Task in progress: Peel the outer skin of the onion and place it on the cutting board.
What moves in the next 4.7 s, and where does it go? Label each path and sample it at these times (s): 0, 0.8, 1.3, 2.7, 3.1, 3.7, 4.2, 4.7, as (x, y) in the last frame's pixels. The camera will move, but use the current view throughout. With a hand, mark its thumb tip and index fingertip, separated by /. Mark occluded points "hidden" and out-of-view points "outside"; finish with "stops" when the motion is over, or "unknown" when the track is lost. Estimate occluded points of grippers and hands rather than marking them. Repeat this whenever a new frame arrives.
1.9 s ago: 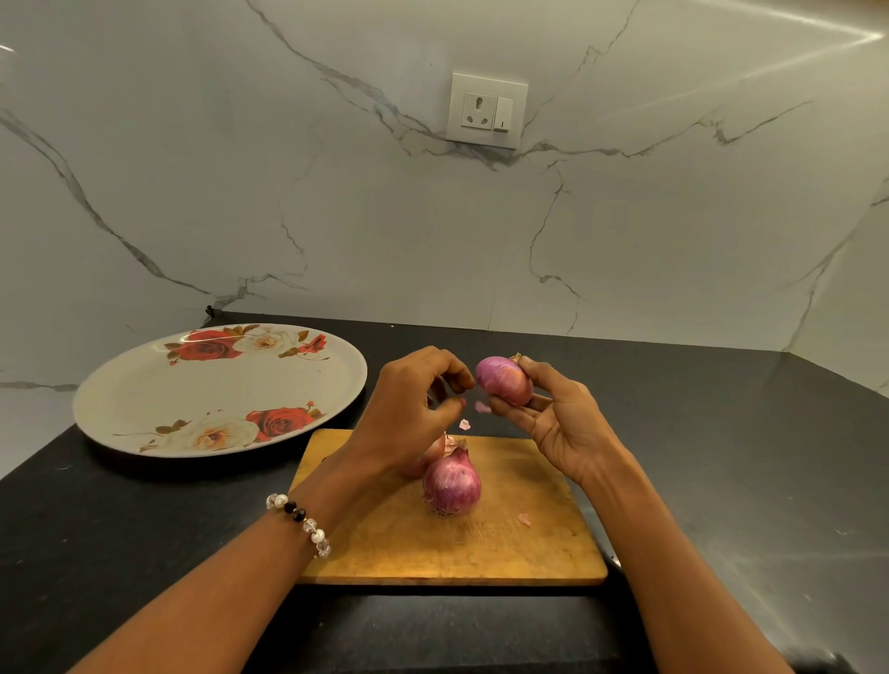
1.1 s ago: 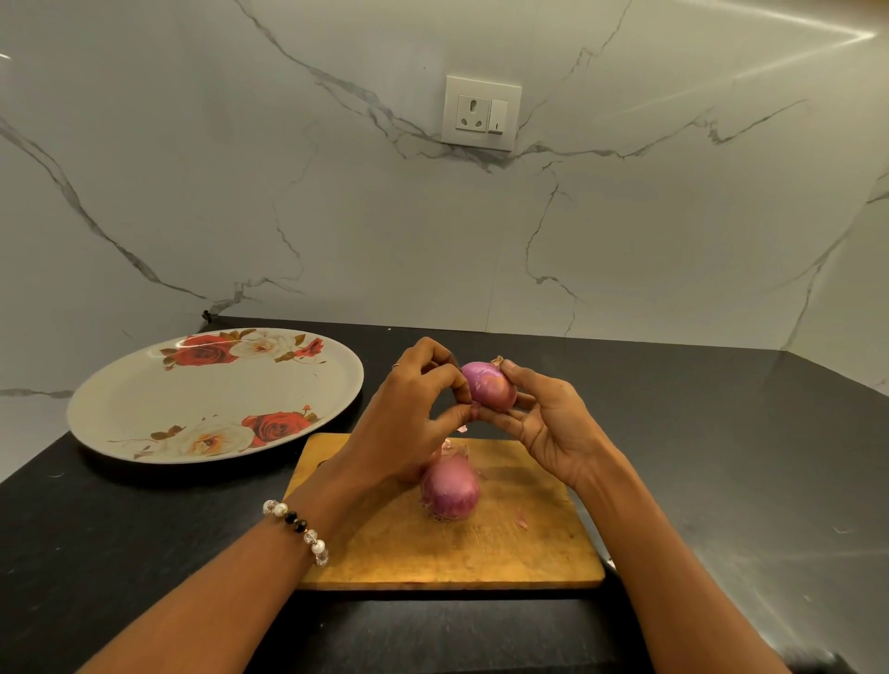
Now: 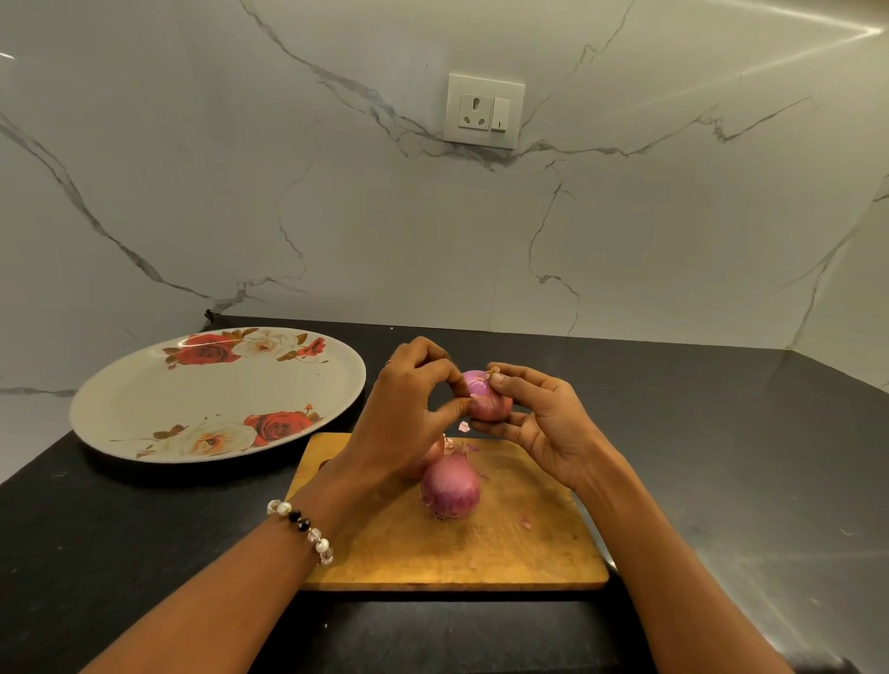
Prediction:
red onion: (485, 396) (497, 387) (512, 381) (477, 381) (476, 386) (487, 384) (486, 381) (471, 377)
left hand: (474, 402)/(462, 388) (489, 406)/(477, 361) (475, 408)/(466, 397) (466, 393)/(458, 366) (466, 395)/(455, 378) (465, 397)/(458, 393) (467, 388)/(468, 347) (445, 365)/(451, 338)
right hand: (488, 383)/(483, 373) (506, 370)/(497, 371) (519, 367)/(517, 368) (483, 407)/(482, 356) (478, 412)/(478, 362) (491, 394)/(492, 364) (503, 371)/(487, 361) (475, 395)/(469, 377)

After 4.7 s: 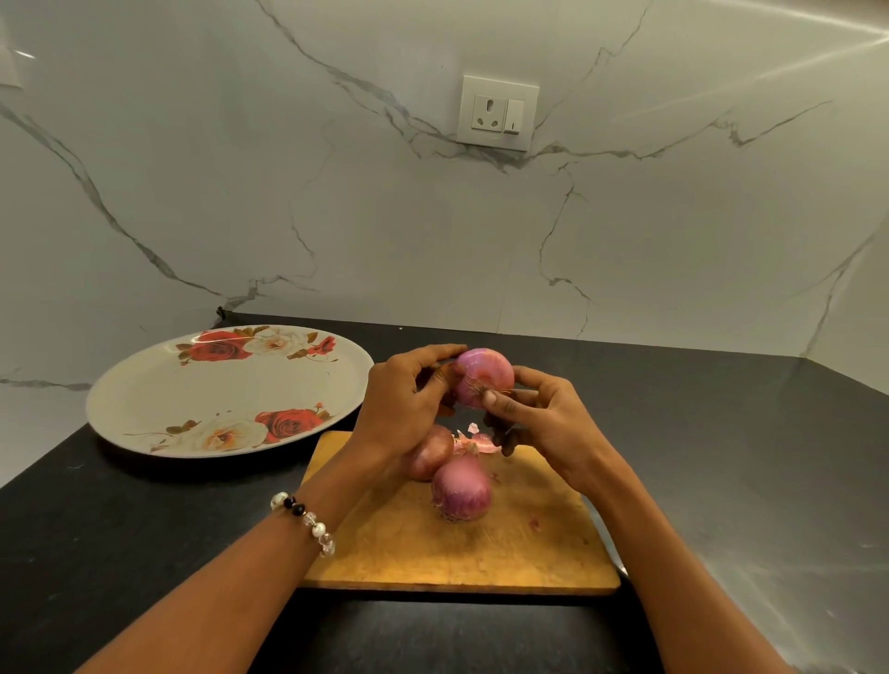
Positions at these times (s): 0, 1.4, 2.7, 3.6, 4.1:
red onion: (482, 378) (489, 393) (490, 401) (513, 372) (488, 386)
left hand: (457, 365)/(463, 339) (472, 391)/(468, 377) (472, 395)/(468, 383) (479, 411)/(476, 401) (466, 377)/(458, 367)
right hand: (486, 396)/(479, 378) (482, 411)/(491, 367) (491, 418)/(486, 374) (509, 400)/(521, 352) (489, 414)/(494, 361)

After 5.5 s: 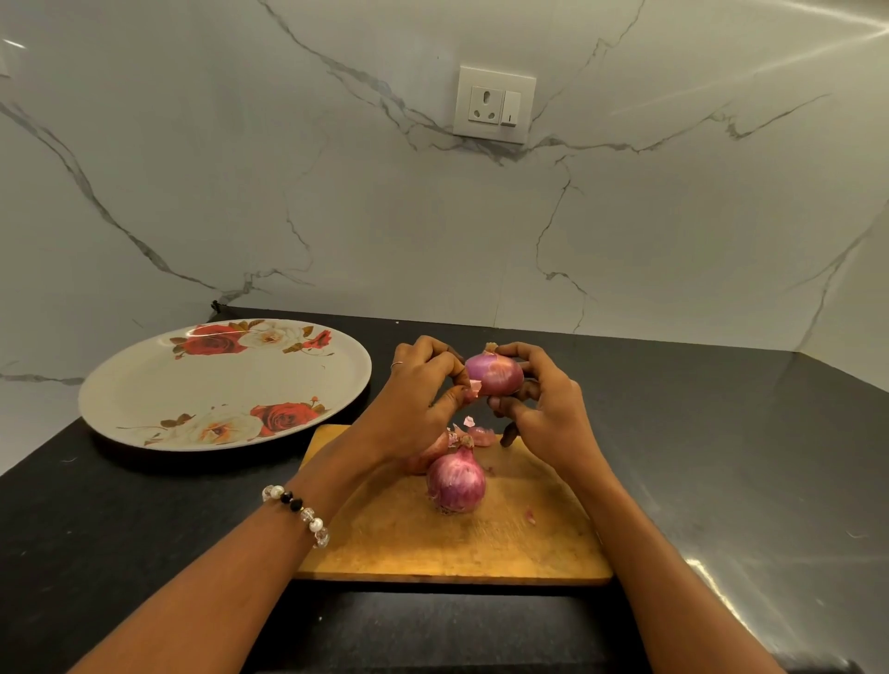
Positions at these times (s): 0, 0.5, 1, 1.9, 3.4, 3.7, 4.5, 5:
red onion: (493, 374) (508, 360) (481, 367) (491, 360) (488, 364) (480, 370) (472, 385) (473, 383)
left hand: (469, 386)/(465, 378) (466, 407)/(461, 408) (485, 387)/(466, 335) (477, 364)/(462, 347) (457, 363)/(450, 352) (479, 386)/(463, 354) (457, 369)/(457, 360) (447, 361)/(455, 350)
right hand: (489, 403)/(499, 352) (501, 383)/(515, 352) (480, 388)/(486, 363) (488, 384)/(497, 352) (485, 387)/(494, 354) (479, 394)/(484, 362) (473, 402)/(471, 375) (478, 394)/(471, 379)

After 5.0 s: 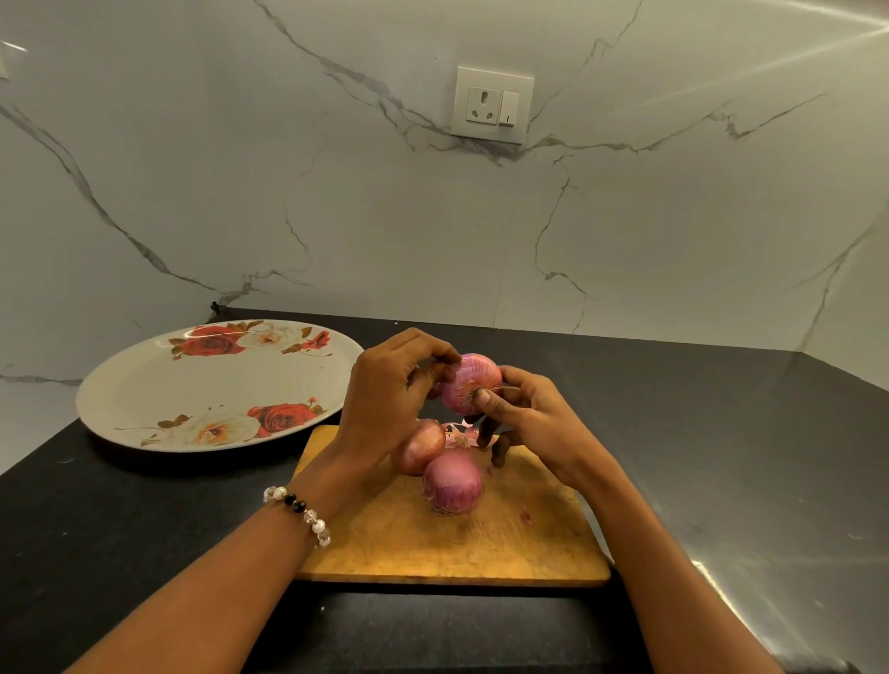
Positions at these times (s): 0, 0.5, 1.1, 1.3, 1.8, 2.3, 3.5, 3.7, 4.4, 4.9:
red onion: (469, 384) (467, 393) (472, 380) (470, 382) (469, 384) (475, 378) (504, 397) (507, 403) (508, 404) (502, 408)
left hand: (443, 362)/(452, 351) (449, 369)/(455, 365) (461, 372)/(454, 352) (458, 378)/(453, 356) (460, 371)/(457, 356) (438, 374)/(458, 358) (476, 391)/(481, 365) (479, 397)/(484, 375) (480, 398)/(484, 377) (471, 384)/(466, 377)
right hand: (475, 395)/(469, 380) (473, 405)/(468, 385) (476, 401)/(475, 368) (471, 407)/(473, 366) (474, 403)/(471, 369) (484, 388)/(469, 380) (511, 356)/(490, 381) (509, 358)/(494, 390) (508, 360)/(497, 394) (501, 364)/(491, 395)

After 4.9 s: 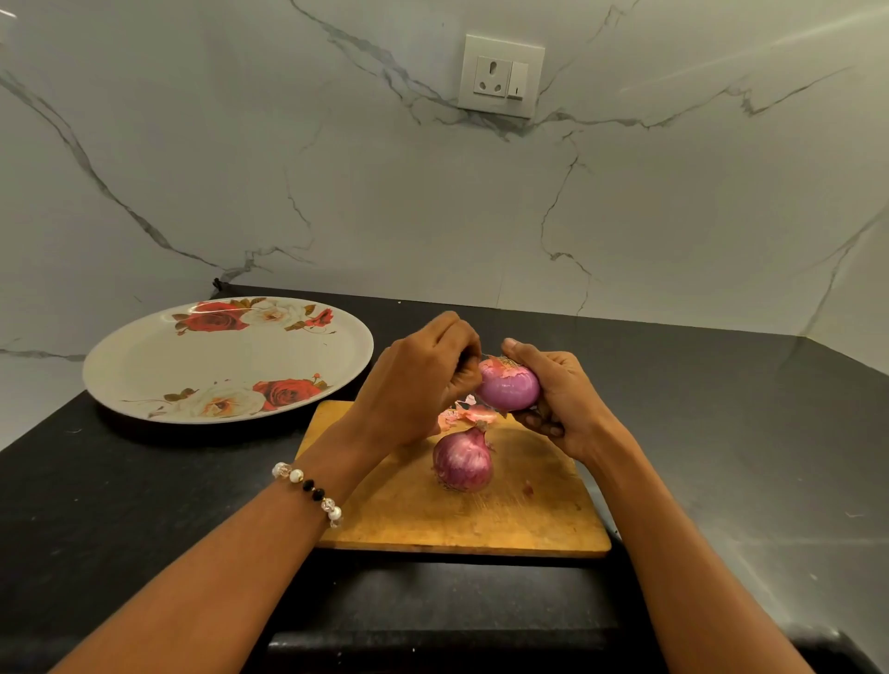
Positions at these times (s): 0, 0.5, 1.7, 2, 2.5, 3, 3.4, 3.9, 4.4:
red onion: (507, 385) (513, 380) (499, 397) (499, 398) (500, 387) (501, 397) (498, 401) (499, 390) (498, 400)
left hand: (477, 360)/(472, 354) (491, 381)/(493, 359) (497, 383)/(496, 367) (493, 384)/(491, 374) (467, 348)/(467, 341) (497, 397)/(496, 381) (493, 390)/(487, 381) (485, 353)/(484, 344) (495, 392)/(494, 378)
right hand: (507, 341)/(496, 372) (513, 337)/(502, 371) (494, 351)/(483, 381) (491, 354)/(482, 381) (502, 343)/(492, 370) (494, 353)/(491, 375) (490, 355)/(487, 371) (503, 347)/(499, 370) (494, 352)/(492, 371)

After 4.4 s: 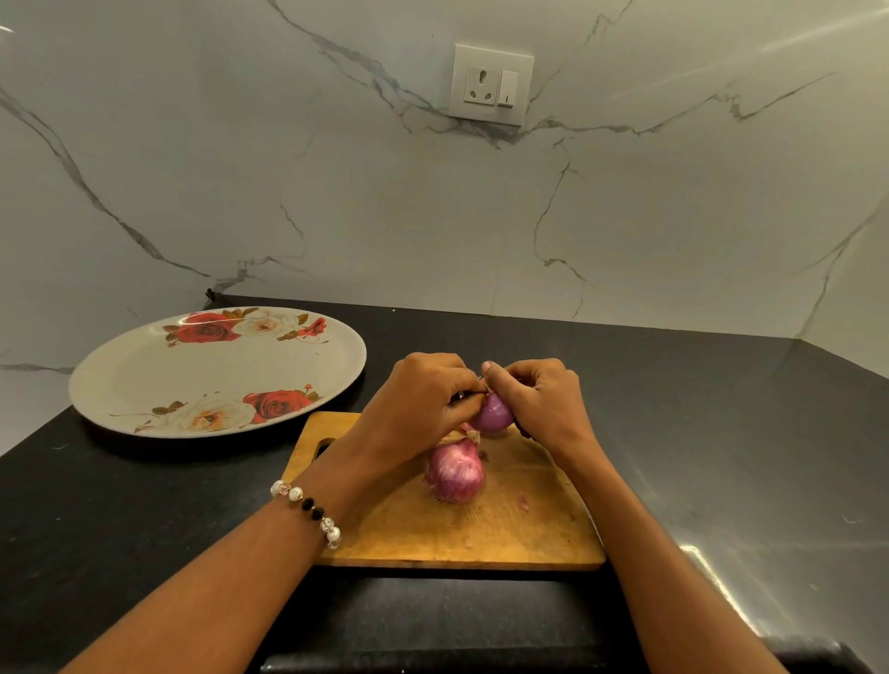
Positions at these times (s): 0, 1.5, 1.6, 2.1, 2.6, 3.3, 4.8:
red onion: (490, 409) (492, 391) (495, 388) (493, 398) (494, 396) (502, 387) (494, 399)
left hand: (487, 401)/(486, 387) (465, 359)/(467, 358) (459, 354)/(461, 351) (480, 387)/(478, 370) (473, 378)/(467, 375) (479, 388)/(475, 371) (480, 410)/(476, 382)
right hand: (486, 361)/(485, 379) (497, 348)/(490, 370) (501, 346)/(493, 371) (494, 354)/(491, 376) (493, 353)/(489, 371) (503, 348)/(499, 365) (494, 356)/(486, 369)

